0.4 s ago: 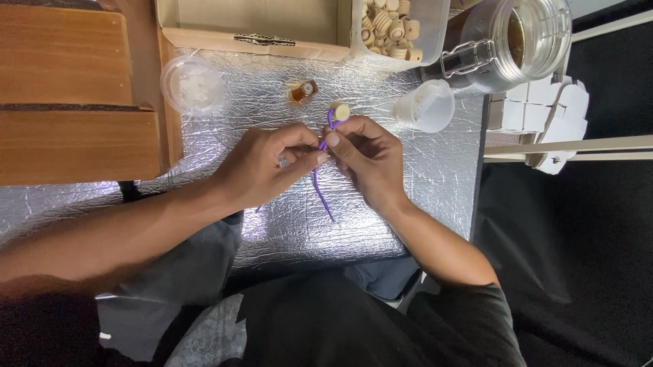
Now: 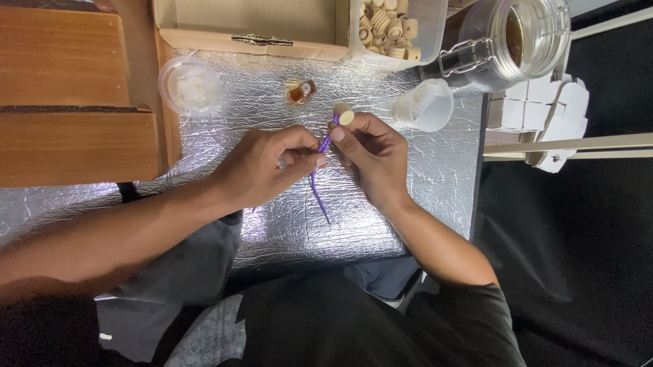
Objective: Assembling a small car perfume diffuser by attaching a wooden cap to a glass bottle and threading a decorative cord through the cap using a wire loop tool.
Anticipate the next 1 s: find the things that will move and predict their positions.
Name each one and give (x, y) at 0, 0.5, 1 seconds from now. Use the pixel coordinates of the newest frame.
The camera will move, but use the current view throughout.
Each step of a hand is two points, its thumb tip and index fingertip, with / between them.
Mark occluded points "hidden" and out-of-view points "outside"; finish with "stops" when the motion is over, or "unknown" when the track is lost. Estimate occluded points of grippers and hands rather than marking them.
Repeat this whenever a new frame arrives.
wooden diffuser cap: (344, 115) (356, 109) (355, 105)
right hand: (333, 128)/(331, 130) (343, 118)/(339, 123) (343, 117)/(339, 121)

